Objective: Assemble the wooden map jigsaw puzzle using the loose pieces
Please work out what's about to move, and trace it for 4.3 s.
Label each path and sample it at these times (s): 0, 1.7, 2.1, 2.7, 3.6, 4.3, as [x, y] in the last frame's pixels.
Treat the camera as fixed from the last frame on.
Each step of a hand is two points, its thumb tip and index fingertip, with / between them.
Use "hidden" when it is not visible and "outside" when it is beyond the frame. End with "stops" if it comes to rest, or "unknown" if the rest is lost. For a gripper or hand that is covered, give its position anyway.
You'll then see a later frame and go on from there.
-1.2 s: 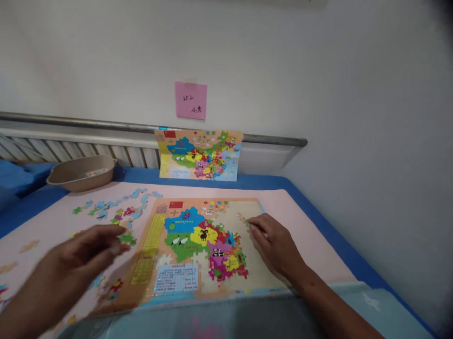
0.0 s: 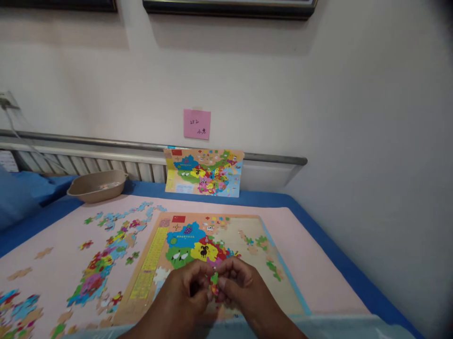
green, red and yellow jigsaw piece: [214, 283] [207, 298] [207, 302] [205, 304] [205, 306] [206, 309]
right hand: [213, 279]/[215, 278] [205, 302]/[208, 296] [207, 303]/[206, 300] [212, 305]/[205, 298] [212, 302]/[203, 298] [213, 308]/[207, 306]

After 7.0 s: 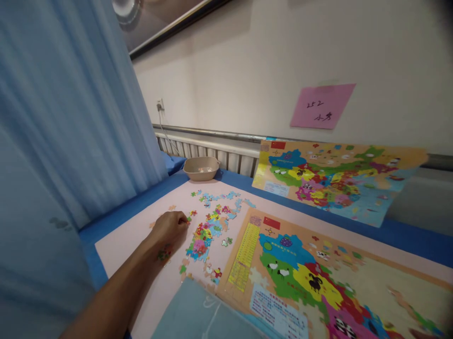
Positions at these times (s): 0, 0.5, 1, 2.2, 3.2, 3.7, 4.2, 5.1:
green jigsaw piece: [193, 194] [193, 194] [194, 196] outside outside outside outside outside
left hand: [189, 222]/[186, 223] [193, 198]/[189, 198] [199, 193]/[193, 195] outside outside unknown

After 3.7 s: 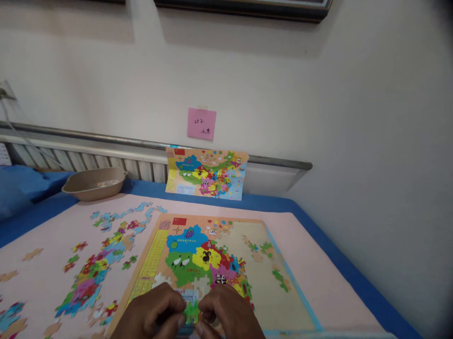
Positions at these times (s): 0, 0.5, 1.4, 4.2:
right hand: [200, 319]/[202, 316] [204, 318]/[201, 316] [201, 309]/[200, 314] [236, 254]/[237, 248]

